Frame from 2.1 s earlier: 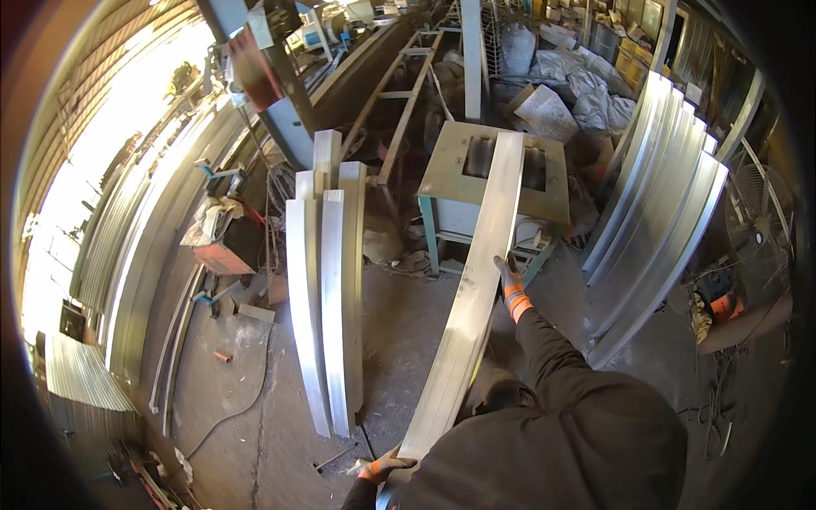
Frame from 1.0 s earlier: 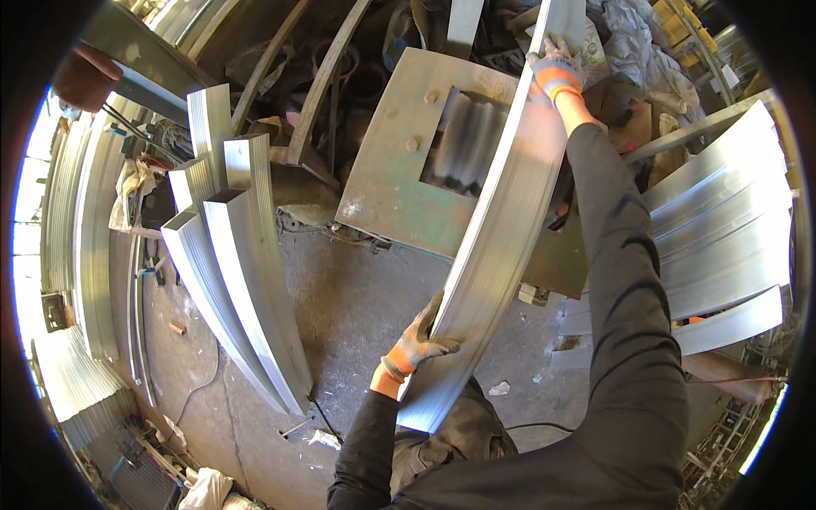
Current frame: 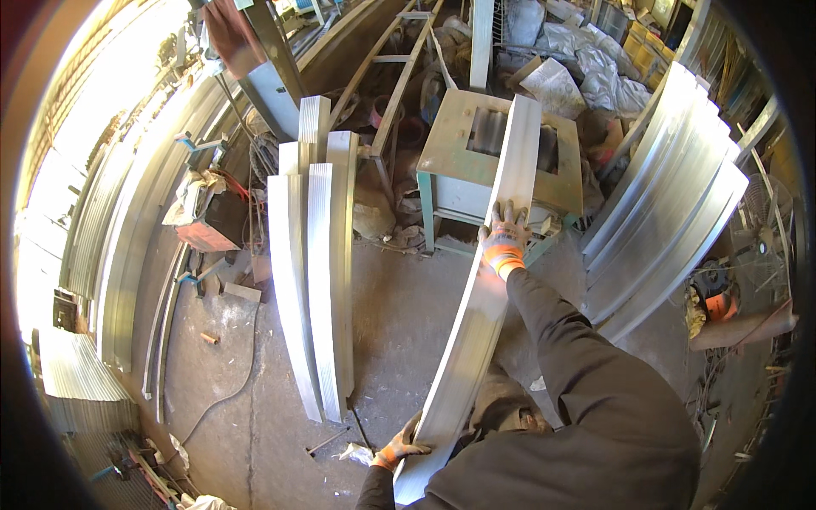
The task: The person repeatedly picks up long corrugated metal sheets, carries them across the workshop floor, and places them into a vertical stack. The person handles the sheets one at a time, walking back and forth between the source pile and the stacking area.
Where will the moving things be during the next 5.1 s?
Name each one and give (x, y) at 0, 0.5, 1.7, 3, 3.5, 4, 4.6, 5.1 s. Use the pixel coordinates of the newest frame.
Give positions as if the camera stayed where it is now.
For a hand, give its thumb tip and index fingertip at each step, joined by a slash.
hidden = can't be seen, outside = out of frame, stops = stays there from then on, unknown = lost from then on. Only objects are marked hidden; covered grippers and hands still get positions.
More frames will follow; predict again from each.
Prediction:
ribbed rectangular aluminium tube: (485, 300) (478, 330) (521, 162) (472, 307) (481, 329) (493, 277) outside (466, 413)
left hand: (425, 453)/(422, 414) (400, 467)/(403, 451) (514, 236)/(491, 220) (420, 460)/(410, 422) (412, 484)/(404, 447) (399, 484)/(378, 452) unknown
right hand: (485, 228)/(499, 202) (476, 271)/(491, 241) (516, 85)/(523, 70) (476, 226)/(489, 199) (483, 251)/(511, 230) (509, 278)/(489, 268) outside/(355, 477) (413, 497)/(365, 478)

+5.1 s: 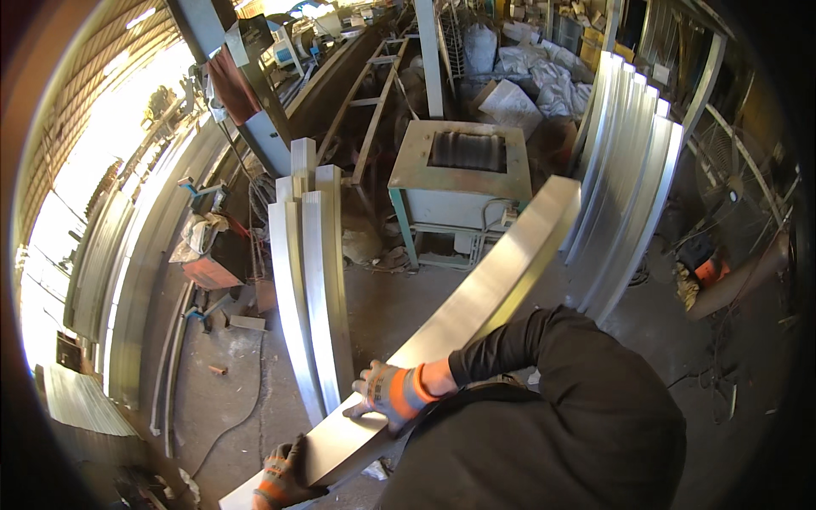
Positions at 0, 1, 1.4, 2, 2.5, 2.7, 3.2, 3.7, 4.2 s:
ribbed rectangular aluminium tube: (433, 351) (478, 194) (468, 175) (463, 170) (446, 232) (439, 266) (444, 308) (448, 282) (454, 207)
left hand: (329, 494)/(297, 437) (441, 347)/(417, 309) (459, 243)/(444, 231) (445, 243)/(436, 231) (420, 357)/(413, 330) (414, 404)/(408, 372) (416, 451)/(409, 417) (400, 447)/(395, 414) (432, 339)/(423, 312)
right hand: (393, 432)/(349, 414) (487, 145)/(510, 133) (460, 116)/(471, 103) (460, 112)/(471, 101) (446, 168)/(457, 153) (440, 196)/(450, 178) (440, 236)/(452, 214) (468, 236)/(469, 234) (448, 150)/(459, 133)

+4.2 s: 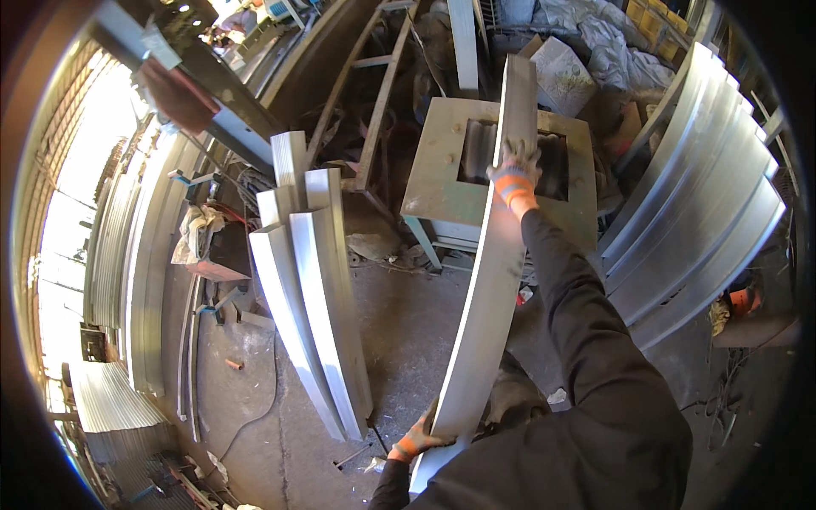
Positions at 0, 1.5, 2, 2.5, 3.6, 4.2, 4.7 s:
ribbed rectangular aluminium tube: (495, 274) (482, 345) (471, 397) (473, 346) (515, 178) (488, 272) (466, 383)
left hand: (448, 442)/(441, 400) (434, 487)/(434, 452) outside/(407, 491) (409, 501)/(402, 470) (488, 295)/(473, 267) (435, 424)/(431, 384) (420, 507)/(417, 470)
right hand: (490, 167)/(507, 139) (490, 229)/(504, 200) (471, 312)/(489, 280) (495, 281)/(511, 262) (510, 81)/(518, 68) (489, 170)/(503, 146) (471, 287)/(487, 259)

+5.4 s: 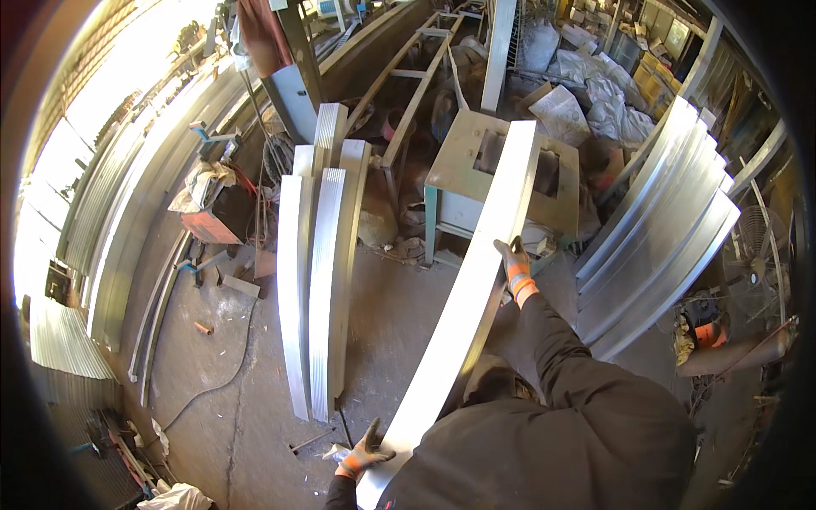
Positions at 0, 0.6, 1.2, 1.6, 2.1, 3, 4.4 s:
ribbed rectangular aluminium tube: (469, 302) (511, 164) (512, 158) (501, 208) (478, 310) (395, 448) (134, 328)
left hand: (394, 460)/(385, 425) (483, 312)/(467, 287) (488, 268)/(479, 243) (449, 362)/(446, 327) (416, 461)/(412, 423) (381, 479)/(368, 455) (195, 371)/(146, 354)
right hand: (494, 245)/(510, 239) (510, 135)/(525, 121) (525, 116)/(534, 107) (507, 165)/(519, 152) (487, 241)/(501, 222) (474, 296)/(455, 301) (402, 287)/(408, 270)

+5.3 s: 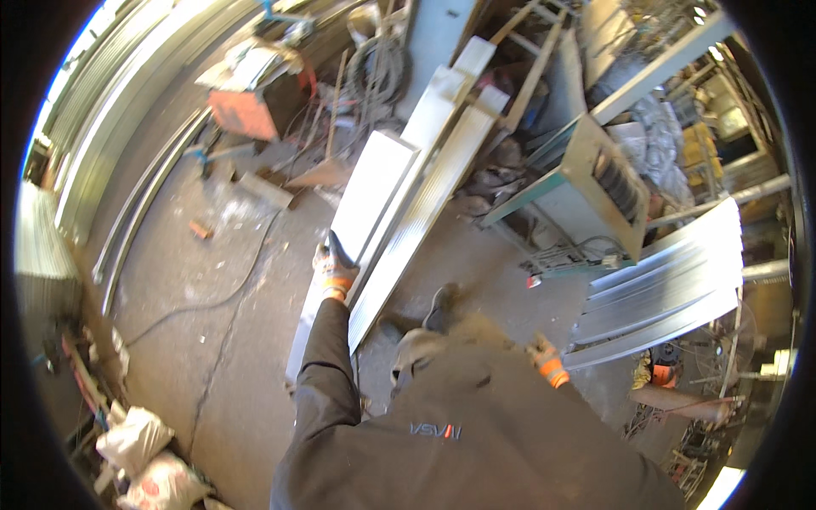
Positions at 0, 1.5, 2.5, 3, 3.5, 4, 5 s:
ribbed rectangular aluminium tube: (351, 236) (352, 262) stops
ribbed rectangular aluminium tube: (657, 331) (657, 331) (673, 311) (669, 314) (660, 318) (720, 323) (603, 275)
left hand: (356, 268)/(325, 232) (525, 333)/(515, 329) (607, 325)/(595, 318) (554, 395)/(541, 397) (567, 365)/(553, 342) (565, 375)/(577, 332) (523, 402)/(523, 369)
right hand: (527, 348)/(533, 335) (560, 365)/(559, 361) (678, 321)/(686, 333) (678, 320)/(682, 327) (654, 354)/(675, 342) (741, 369)/(745, 347) (658, 280)/(653, 268)

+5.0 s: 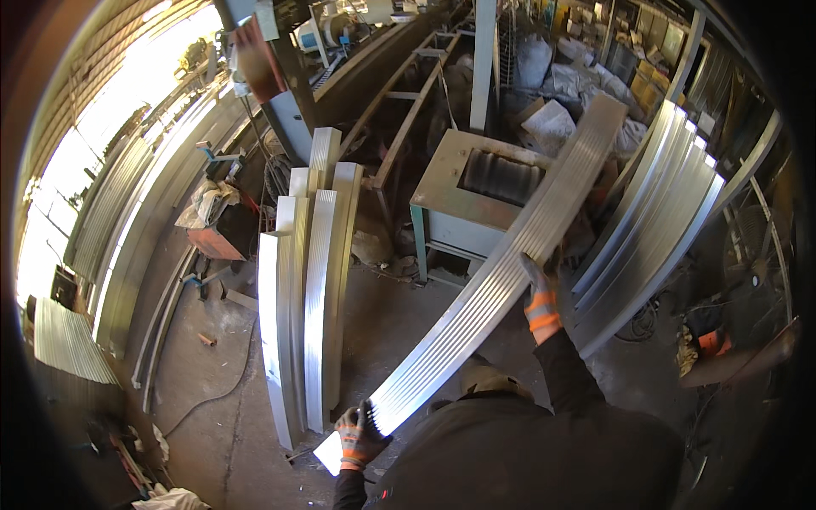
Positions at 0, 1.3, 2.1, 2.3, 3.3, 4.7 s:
ribbed rectangular aluminium tube: (497, 283) (503, 202) (463, 302) (456, 329) (445, 328) (499, 205)
left hand: (390, 438)/(363, 401) (475, 255)/(469, 241) (415, 409)/(410, 376) (405, 441)/(407, 410) (376, 473)/(368, 431) (478, 266)/(465, 242)
right hand: (529, 258)/(534, 246) (512, 134)/(520, 126) (474, 229)/(486, 207) (467, 255)/(480, 236) (474, 298)/(481, 287) (509, 135)/(519, 122)

